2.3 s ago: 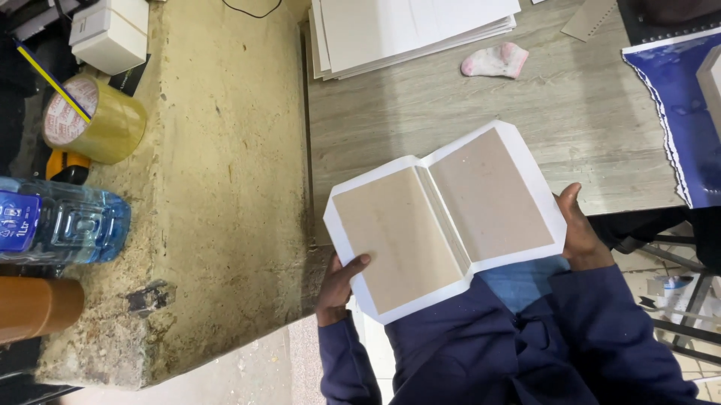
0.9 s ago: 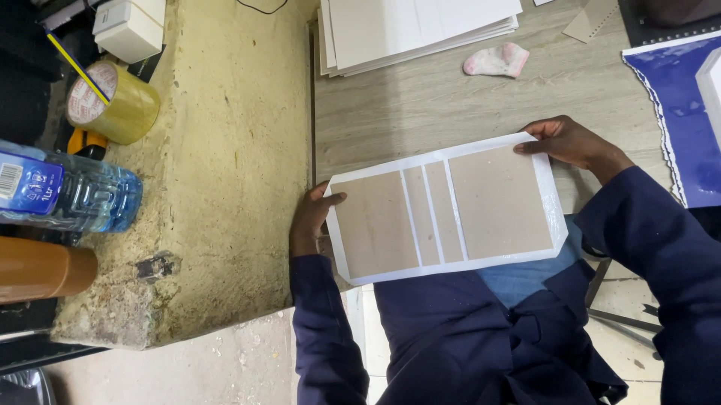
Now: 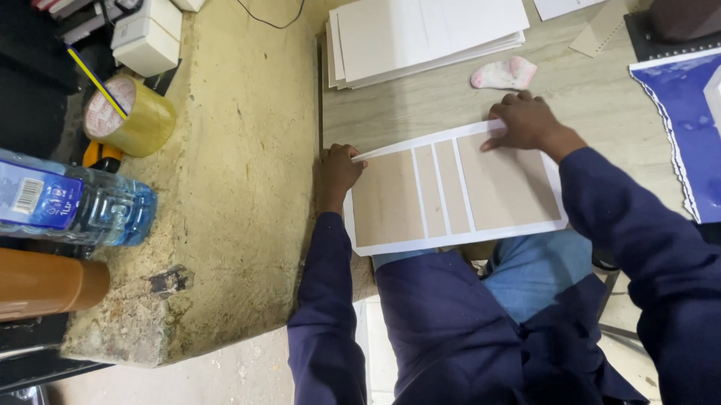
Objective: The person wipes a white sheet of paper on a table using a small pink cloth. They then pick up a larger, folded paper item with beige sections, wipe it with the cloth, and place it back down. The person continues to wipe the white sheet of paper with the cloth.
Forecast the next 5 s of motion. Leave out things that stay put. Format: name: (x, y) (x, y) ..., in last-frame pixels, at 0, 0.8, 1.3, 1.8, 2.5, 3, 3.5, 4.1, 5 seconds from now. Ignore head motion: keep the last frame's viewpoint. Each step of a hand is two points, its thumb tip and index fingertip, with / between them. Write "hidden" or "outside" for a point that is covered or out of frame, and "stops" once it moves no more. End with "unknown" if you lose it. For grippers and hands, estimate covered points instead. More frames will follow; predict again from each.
left hand: (364, 166)/(359, 161) (434, 149)/(431, 146) (429, 171)/(434, 158) (441, 169)/(444, 148) (440, 167)/(447, 157) (439, 166)/(445, 151) (439, 165)/(441, 152) (440, 164)/(442, 155) (396, 173)/(392, 158)
right hand: (482, 148)/(490, 123) (442, 163)/(445, 139) (443, 163)/(451, 154) (449, 164)/(451, 158) (458, 160)/(463, 153) (469, 154)/(484, 142) (485, 145)/(505, 121) (465, 156)/(463, 130) (461, 159)/(453, 162)

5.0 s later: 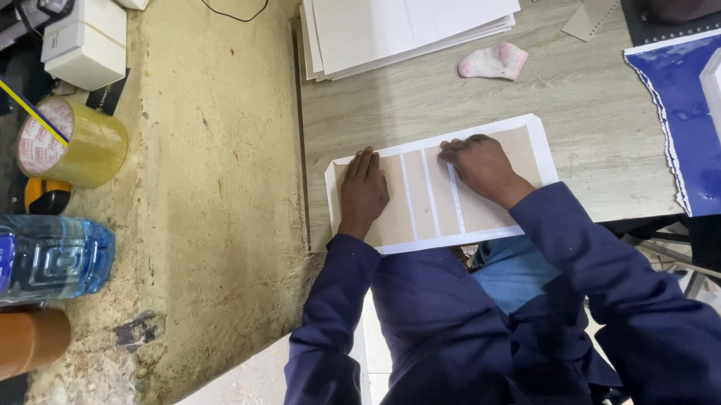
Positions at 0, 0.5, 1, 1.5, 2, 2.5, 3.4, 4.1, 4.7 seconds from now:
small pink and white sock cloth: (493, 63) (444, 90) (399, 154) (484, 118) (450, 114) (464, 133) (463, 132) (371, 149) (356, 155)
left hand: (380, 171)/(376, 155) (373, 172)/(370, 155) (377, 173)/(367, 155) (371, 172)/(368, 157) (372, 172)/(370, 159) (371, 174)/(369, 161) (371, 174)/(364, 156) (369, 174)/(363, 155) (369, 176)/(370, 174)
right hand: (449, 157)/(440, 159) (453, 98)/(448, 89) (413, 156)/(412, 156) (499, 125)/(495, 125) (458, 125)/(455, 124) (483, 142)/(477, 139) (477, 139)/(471, 138) (382, 152)/(380, 151) (368, 158)/(369, 158)

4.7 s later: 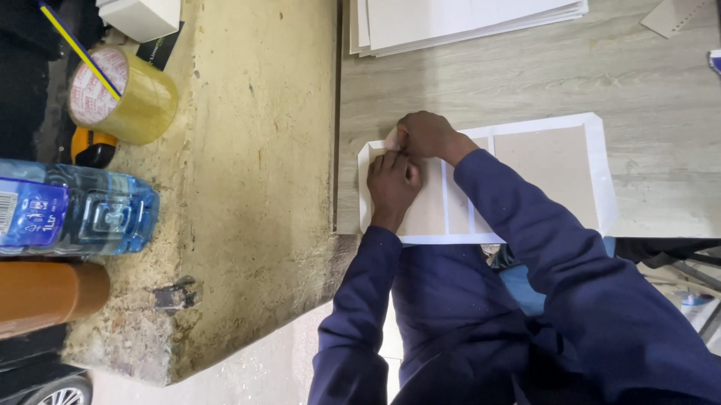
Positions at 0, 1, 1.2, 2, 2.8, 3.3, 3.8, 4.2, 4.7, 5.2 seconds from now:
white paper book cover with beige cardboard panels: (470, 183) (457, 219) (443, 248) (498, 228) (487, 164) (475, 170) (473, 171) (475, 173) stops
small pink and white sock cloth: (394, 138) (550, 48) stops
left hand: (406, 163)/(408, 160) (415, 267)/(406, 259) (381, 250)/(371, 249) (462, 268)/(418, 225) (395, 144)/(388, 134) (396, 135)/(392, 130) (455, 130)/(445, 122) (463, 126)/(463, 126) (464, 134)/(463, 135) (471, 142)/(476, 136)
right hand: (406, 143)/(407, 143) (494, 172)/(501, 165) (492, 198)/(495, 188) (503, 220)/(516, 214) (593, 90)/(592, 88) (501, 139)/(517, 109) (469, 142)/(481, 113) (474, 139)/(483, 122) (472, 141)/(481, 137) (481, 138)/(493, 117)

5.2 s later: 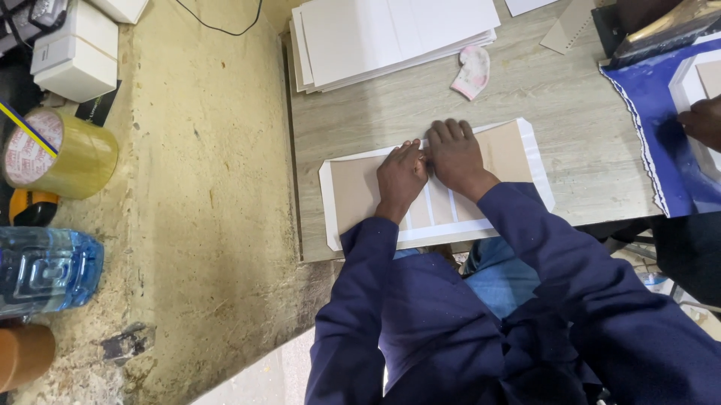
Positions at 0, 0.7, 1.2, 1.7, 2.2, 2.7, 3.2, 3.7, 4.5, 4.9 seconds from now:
small pink and white sock cloth: (472, 73) (472, 73) (472, 73) (472, 73) (472, 73) (470, 72) (482, 121) (437, 131) (385, 140) (417, 121)
left hand: (418, 159)/(422, 154) (397, 166)/(392, 147) (391, 168)/(393, 151) (387, 169)/(369, 155) (372, 172)/(370, 162) (368, 179)/(364, 156) (367, 178)/(365, 162) (368, 178)/(366, 162) (363, 176)/(359, 163) (362, 176)/(361, 166)
right hand: (427, 155)/(435, 135) (425, 157)/(447, 144) (435, 153)/(463, 131) (455, 152)/(466, 133) (458, 147)/(490, 125) (476, 109)/(471, 93) (477, 134)/(477, 133) (426, 153)/(426, 154) (370, 168)/(371, 166) (410, 130)/(412, 131)

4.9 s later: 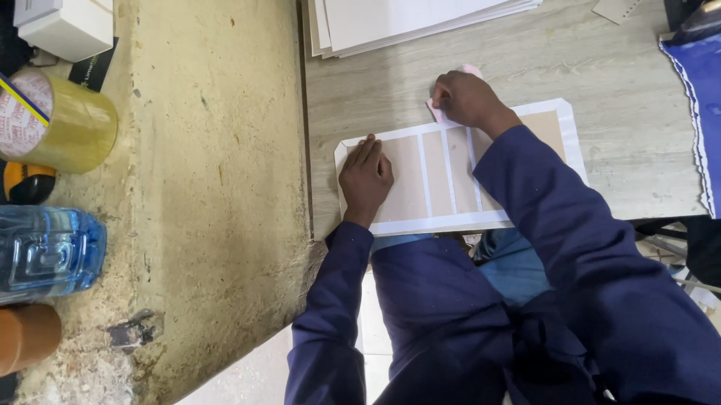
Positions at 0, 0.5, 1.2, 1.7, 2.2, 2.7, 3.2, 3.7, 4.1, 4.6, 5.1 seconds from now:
white paper book cover with beige cardboard panels: (449, 171) (450, 169) (451, 170) (450, 171) (418, 224) (430, 217) (428, 220) (427, 222) (432, 221) stops
small pink and white sock cloth: (445, 96) (358, 112) (554, 90) (511, 53) stops
left hand: (380, 154)/(380, 143) (388, 161)/(385, 166) (388, 169)/(389, 177) (428, 262)/(431, 248) (349, 190)/(334, 178) (341, 156)/(349, 144) (335, 157)/(336, 144) (331, 154)/(333, 147) (340, 154)/(345, 148) (345, 157)/(347, 145) (345, 161)/(354, 160)
right hand: (435, 105)/(436, 105) (345, 145)/(348, 144) (558, 85)/(552, 83) (473, 93)/(471, 77) (474, 207)/(477, 206) (466, 101)/(455, 92) (461, 101)/(461, 94) (466, 107)/(457, 104) (464, 107)/(462, 111) (469, 102)/(470, 112) (469, 104)/(470, 113)

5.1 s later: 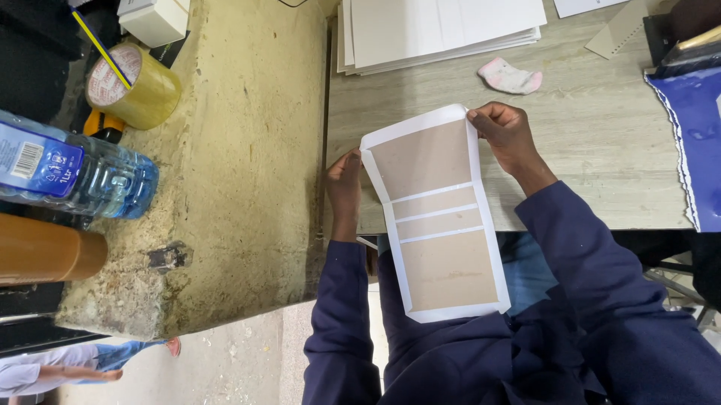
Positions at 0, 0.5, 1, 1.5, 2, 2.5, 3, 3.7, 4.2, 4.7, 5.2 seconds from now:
small pink and white sock cloth: (510, 77) (510, 77) (510, 77) (510, 77) (510, 77) (510, 77) (510, 77) (510, 77) (510, 77) (484, 88) (423, 130)
left hand: (359, 155)/(367, 156) (361, 145)/(371, 156) (377, 131)/(379, 127) (384, 137)/(382, 135) (391, 160)/(390, 151) (399, 156)/(400, 139) (398, 155)/(401, 144) (401, 154)/(403, 142) (403, 154)/(408, 127) (420, 151)/(414, 131) (414, 151)/(415, 139)
right hand: (471, 112)/(471, 121) (470, 116)/(471, 123) (470, 111)/(466, 117) (404, 155)/(417, 120) (395, 155)/(399, 146) (406, 157)/(405, 138) (414, 155)/(434, 134) (428, 152)/(456, 125) (434, 153)/(451, 136) (488, 88)/(490, 79) (427, 126)/(429, 126)

